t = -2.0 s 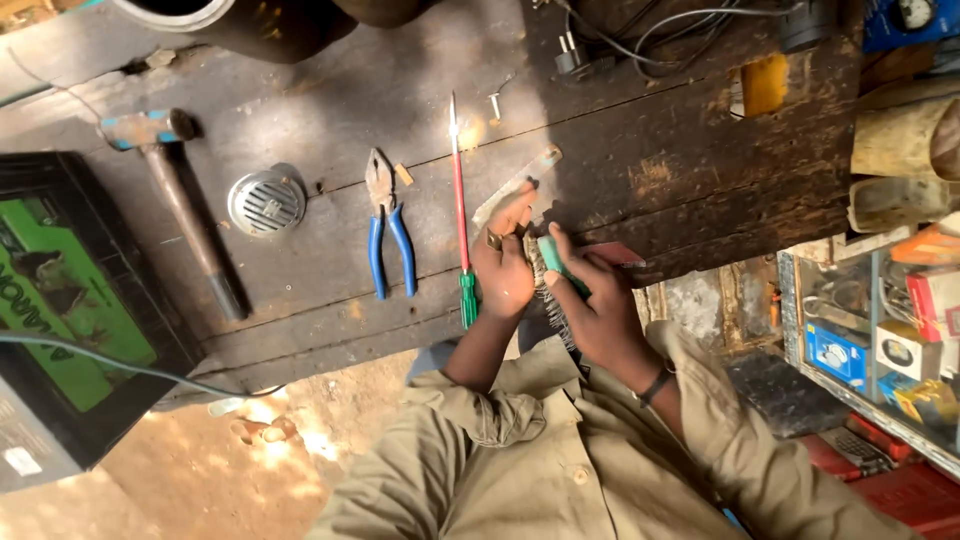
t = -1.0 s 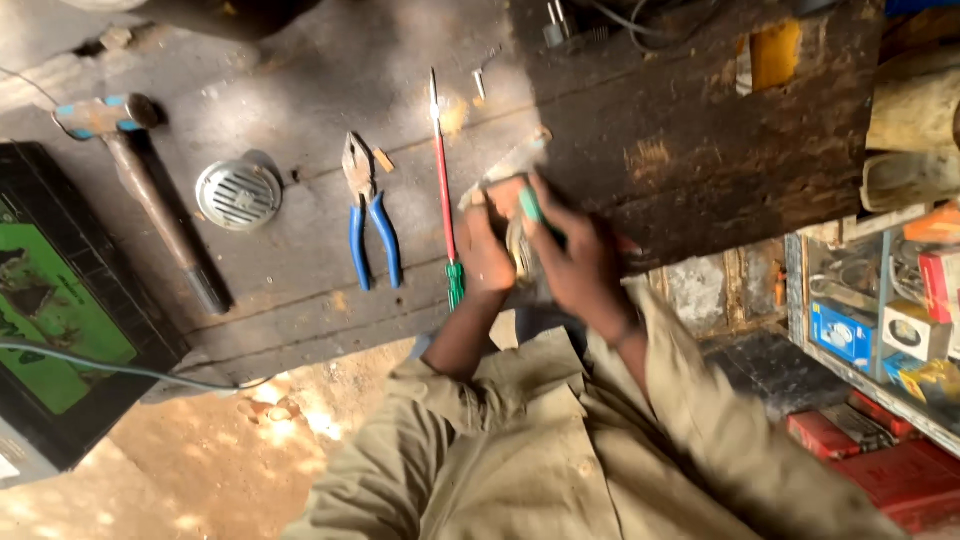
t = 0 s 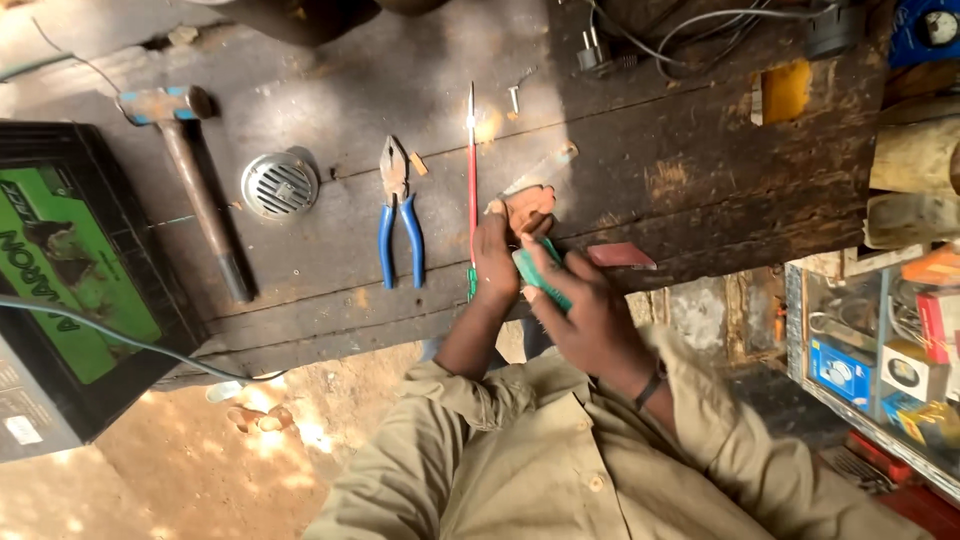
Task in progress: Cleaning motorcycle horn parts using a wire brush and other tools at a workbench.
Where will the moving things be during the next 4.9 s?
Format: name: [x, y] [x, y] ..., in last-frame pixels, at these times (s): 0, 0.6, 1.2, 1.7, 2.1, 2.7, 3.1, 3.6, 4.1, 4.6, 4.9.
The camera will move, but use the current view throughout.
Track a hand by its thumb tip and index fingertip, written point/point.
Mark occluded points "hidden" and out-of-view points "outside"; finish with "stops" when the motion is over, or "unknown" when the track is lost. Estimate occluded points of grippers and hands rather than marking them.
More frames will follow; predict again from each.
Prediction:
round metal horn with slotted grille: [522, 264] [533, 263] [526, 265] [529, 265] [529, 257] [535, 259] [535, 261] [532, 255] [532, 252] [532, 258] [533, 248]
green wire brush: [542, 278] [552, 233] [552, 285] [553, 297] [550, 294] [554, 288] [556, 305] [552, 289] [550, 283] [539, 260] [555, 286]
right hand: [532, 289]/[529, 230] [544, 244]/[545, 190] [542, 300]/[538, 244] [541, 314]/[536, 255] [540, 308]/[534, 247] [540, 306]/[537, 246] [547, 318]/[544, 261] [541, 302]/[539, 246] [538, 302]/[534, 242] [528, 277]/[516, 222] [545, 297]/[532, 243]

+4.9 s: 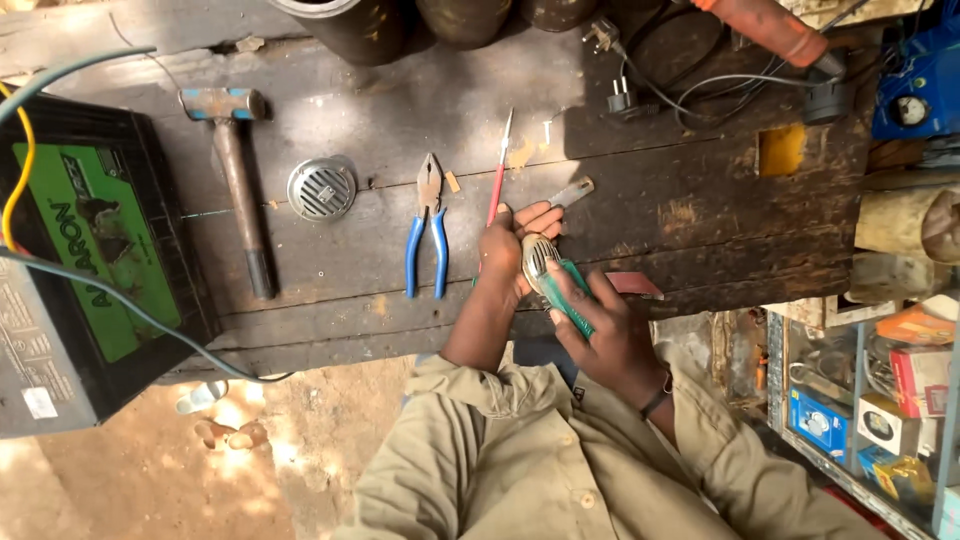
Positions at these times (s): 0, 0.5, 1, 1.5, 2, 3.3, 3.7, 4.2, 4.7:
round metal horn with slotted grille: [540, 262] [549, 267] [542, 265] [547, 268] [546, 277] [544, 350] [529, 494] outside outside
green wire brush: [569, 297] [567, 295] [555, 265] [561, 273] [562, 249] [618, 360] [646, 453] outside outside
left hand: [501, 207]/[546, 205] [510, 210]/[556, 209] [493, 212]/[543, 205] [493, 221]/[546, 216] [501, 227]/[552, 223] [494, 249]/[574, 258] [455, 350]/[584, 330] [282, 491]/outside outside
right hand: [558, 307]/[550, 255] [554, 314]/[552, 260] [543, 283]/[545, 231] [548, 285]/[554, 232] [548, 262]/[553, 215] [613, 376]/[599, 308] [657, 500]/[627, 409] outside/[748, 487] outside/[752, 455]

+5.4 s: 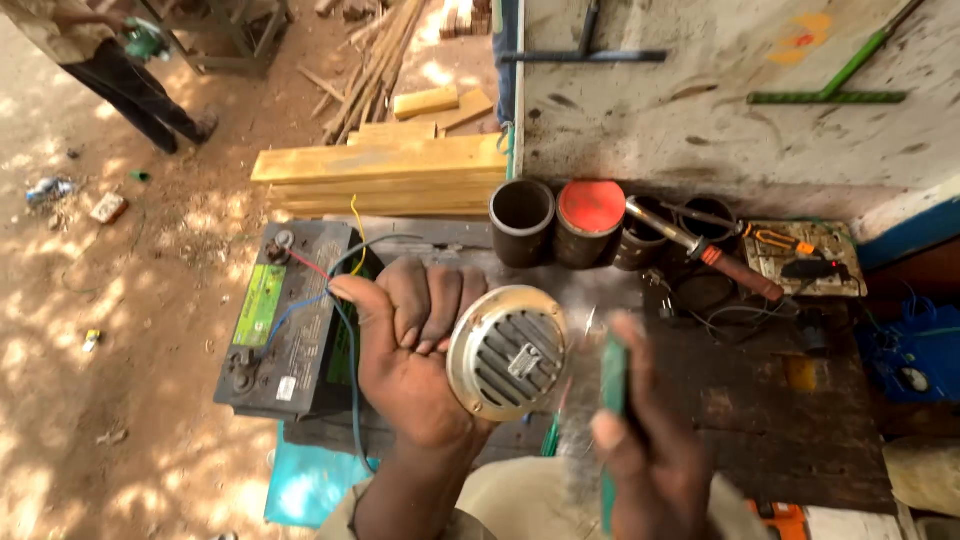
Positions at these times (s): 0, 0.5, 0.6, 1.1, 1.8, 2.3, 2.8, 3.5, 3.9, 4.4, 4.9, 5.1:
round metal horn with slotted grille: [511, 354] [556, 404] [520, 357] [564, 386] [522, 389] [553, 489] [531, 486] [537, 484] [517, 451] [550, 480] [517, 451] [549, 501]
green wire brush: [598, 428] [648, 378] [600, 416] [638, 400] [613, 430] [620, 420] [615, 460] [610, 441] [614, 449] [609, 420] [617, 445] [606, 429]
left hand: [329, 280]/[408, 336] [406, 322]/[474, 384] [351, 297]/[429, 350] [401, 310]/[468, 374] [392, 263]/[438, 348] [534, 352]/[517, 407] [530, 359]/[515, 409] [524, 333]/[522, 400] [476, 307]/[484, 380] [520, 333]/[523, 402] [467, 309]/[473, 382] [542, 358]/[540, 415]
right hand: [619, 420]/[640, 336] [659, 368]/[681, 289] [629, 402]/[648, 333] [663, 418]/[690, 333] [642, 440]/[662, 348] [650, 461]/[650, 362] [623, 503]/[606, 424] [619, 493]/[598, 420] [614, 496]/[600, 414] [622, 472]/[609, 387] [617, 485]/[607, 402] [622, 476]/[613, 385]

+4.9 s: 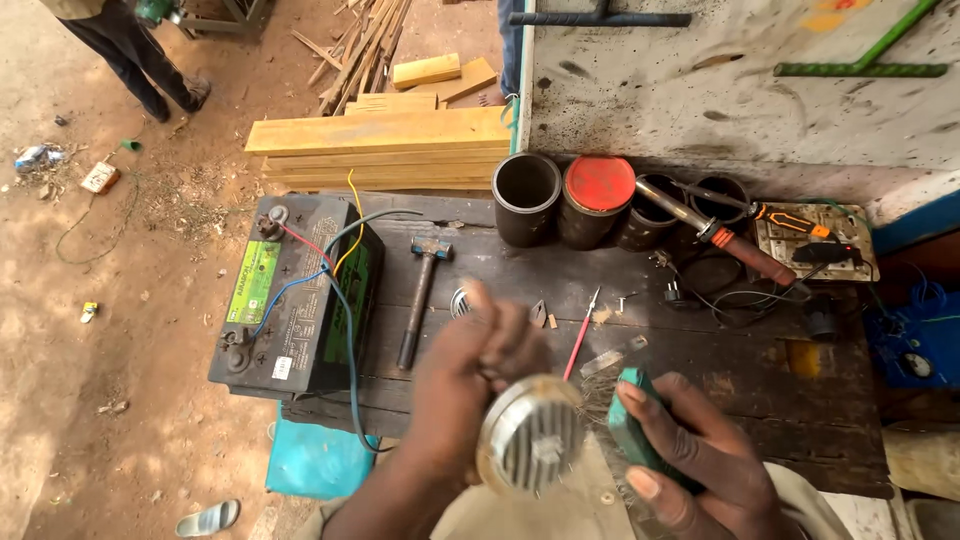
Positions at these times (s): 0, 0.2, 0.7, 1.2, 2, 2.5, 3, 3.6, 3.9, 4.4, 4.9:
round metal horn with slotted grille: [533, 436] [562, 486] [523, 390] [524, 349] [549, 424] [582, 394] [551, 342] [538, 335] [549, 340] [556, 354] [547, 411]
green wire brush: [636, 432] [623, 415] [625, 402] [621, 434] [635, 409] [626, 415] [603, 397] [579, 403] [579, 400] [595, 348] [636, 343]
left hand: [481, 289]/[486, 364] [558, 340]/[554, 398] [400, 254]/[446, 329] [348, 268]/[423, 324] [456, 300]/[489, 363] [490, 337]/[528, 388] [532, 378]/[539, 397] [518, 368]/[521, 381] [523, 362]/[529, 383] [532, 367]/[535, 396] [456, 301]/[492, 371]
right hand: [634, 472]/[626, 388] [638, 462]/[632, 370] [630, 421]/[643, 323] [621, 436]/[648, 346] [643, 425]/[653, 328] [620, 430]/[641, 336] [619, 396]/[638, 307] [605, 383]/[613, 296] [607, 377]/[624, 293] [608, 359]/[620, 275] [659, 343]/[666, 249]

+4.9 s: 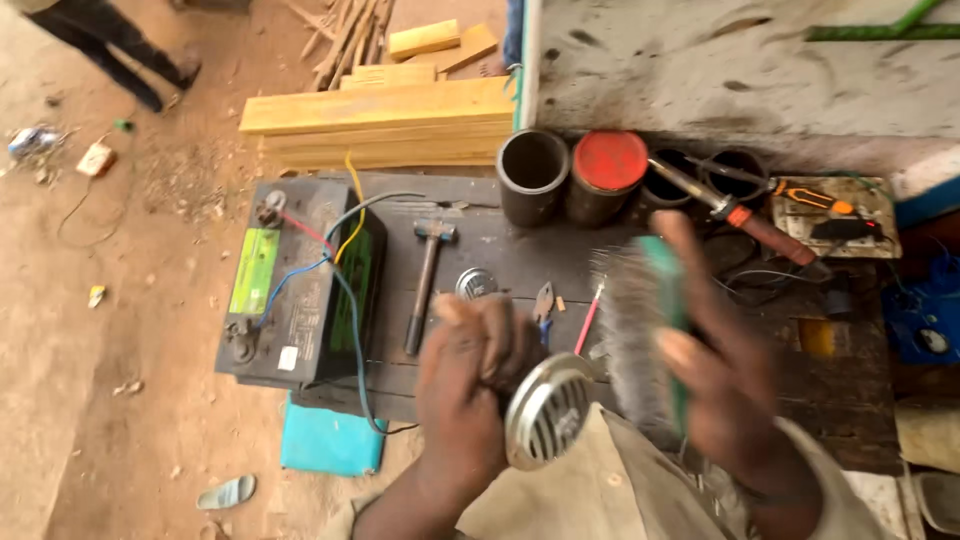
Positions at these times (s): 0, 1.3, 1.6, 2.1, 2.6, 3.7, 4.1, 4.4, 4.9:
round metal horn with slotted grille: [550, 411] [507, 400] [499, 385] [515, 364] [510, 380] [491, 375] [492, 342] [502, 344] [496, 359]
green wire brush: [642, 333] [679, 348] [602, 378] [600, 353] [607, 358] [590, 368] [572, 348] [590, 285] [563, 297]
left hand: [448, 300]/[491, 371] [390, 261]/[432, 332] [387, 238]/[420, 314] [407, 230]/[438, 300] [430, 249]/[451, 313] [355, 266]/[399, 326] [375, 259]/[413, 309] [378, 262]/[421, 312] [324, 319]/[409, 362]
right hand: [667, 332]/[671, 231] [698, 409]/[702, 335] [615, 418]/[611, 363] [638, 403]/[649, 330] [629, 402]/[611, 341] [611, 395]/[615, 339] [596, 384]/[601, 319] [607, 276]/[626, 183] [564, 272]/[572, 194]

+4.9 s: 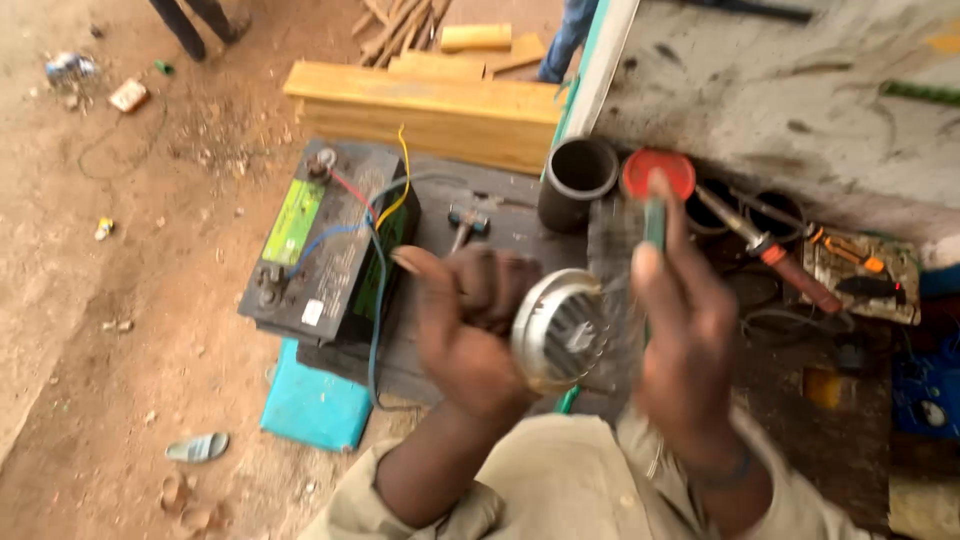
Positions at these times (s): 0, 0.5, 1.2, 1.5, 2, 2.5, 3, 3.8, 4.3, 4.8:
round metal horn with slotted grille: [561, 330] [514, 299] [636, 391] [649, 420] [648, 392] [647, 365] [603, 366] [588, 346] [560, 318] [576, 296]
green wire brush: [630, 285] [589, 371] [765, 340] [828, 366] [872, 322] [782, 284] [770, 360] [659, 334] [674, 347] [674, 304]
left hand: [399, 254]/[467, 318] [319, 238]/[407, 307] [497, 362]/[574, 309] [557, 416]/[598, 372] [584, 388]/[615, 325] [551, 348]/[599, 330] [632, 374]/[603, 335] [626, 394]/[606, 294] [545, 276]/[578, 269] [601, 273]/[594, 268]
right hand: [639, 259]/[661, 184] [642, 309]/[671, 231] [696, 422]/[791, 259] [877, 261]/[719, 356] [955, 231]/[772, 207] [819, 306]/[756, 213] [848, 358]/[788, 294] [667, 335]/[680, 261] [670, 374]/[697, 292] [686, 312]/[706, 254]

